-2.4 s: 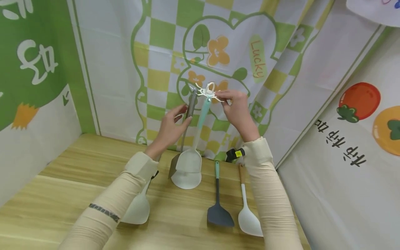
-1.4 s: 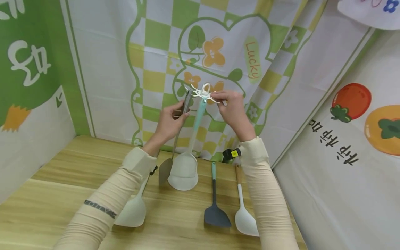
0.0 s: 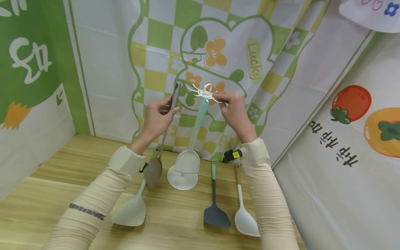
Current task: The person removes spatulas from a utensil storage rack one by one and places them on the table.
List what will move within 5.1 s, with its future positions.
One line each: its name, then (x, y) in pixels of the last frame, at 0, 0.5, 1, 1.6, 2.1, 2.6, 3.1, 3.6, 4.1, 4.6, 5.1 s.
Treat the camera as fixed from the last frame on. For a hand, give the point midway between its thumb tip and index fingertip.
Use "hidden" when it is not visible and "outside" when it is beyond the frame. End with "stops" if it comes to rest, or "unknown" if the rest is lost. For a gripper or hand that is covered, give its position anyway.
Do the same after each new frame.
stainless steel spatula: (164, 138) (156, 139) (151, 139) (147, 139) (141, 141) (133, 142) (128, 147) (123, 151) (120, 156) (117, 159) (116, 163)
left hand: (172, 102) (164, 102) (158, 100) (155, 101) (149, 101) (142, 103) (139, 106) (136, 109) (133, 111) (131, 113) (132, 116)

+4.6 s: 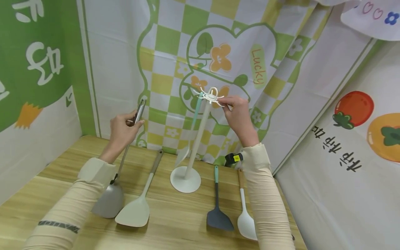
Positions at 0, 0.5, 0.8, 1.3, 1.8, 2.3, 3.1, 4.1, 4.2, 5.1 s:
stainless steel spatula: (123, 160) (123, 163) (120, 168) (118, 172) (117, 177) (117, 182) (119, 184) (121, 180) (121, 180) (118, 184)
left hand: (138, 115) (138, 118) (137, 125) (135, 131) (135, 137) (136, 143) (135, 149) (133, 154) (133, 154) (157, 135)

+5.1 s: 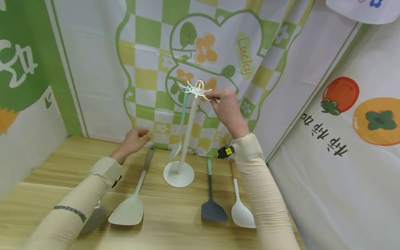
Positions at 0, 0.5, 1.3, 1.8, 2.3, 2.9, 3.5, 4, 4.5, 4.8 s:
white spatula with teal handle: (182, 125) (182, 125) (181, 126) (179, 128) (179, 127) (177, 128) (173, 126) (167, 124) (162, 125) (159, 125)
left hand: (146, 133) (166, 116) (178, 112) (179, 113) (179, 112) (178, 108) (174, 106) (170, 105) (163, 105) (160, 105)

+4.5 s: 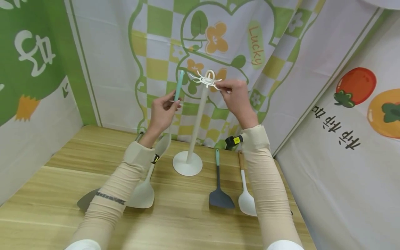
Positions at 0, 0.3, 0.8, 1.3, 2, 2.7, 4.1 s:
white spatula with teal handle: (173, 115) (170, 115) (163, 116) (156, 116) (148, 117) (141, 123) (123, 132)
left hand: (174, 96) (171, 96) (164, 94) (157, 94) (150, 95) (144, 100) (129, 108)

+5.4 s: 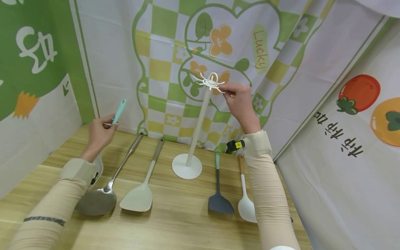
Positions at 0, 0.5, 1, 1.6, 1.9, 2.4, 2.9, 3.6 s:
white spatula with teal handle: (106, 142) (100, 144) (96, 147) (95, 149) (93, 150) (91, 153) (89, 155) (88, 156)
left hand: (114, 118) (108, 122) (104, 125) (106, 129) (106, 131) (104, 135) (105, 138) (103, 140)

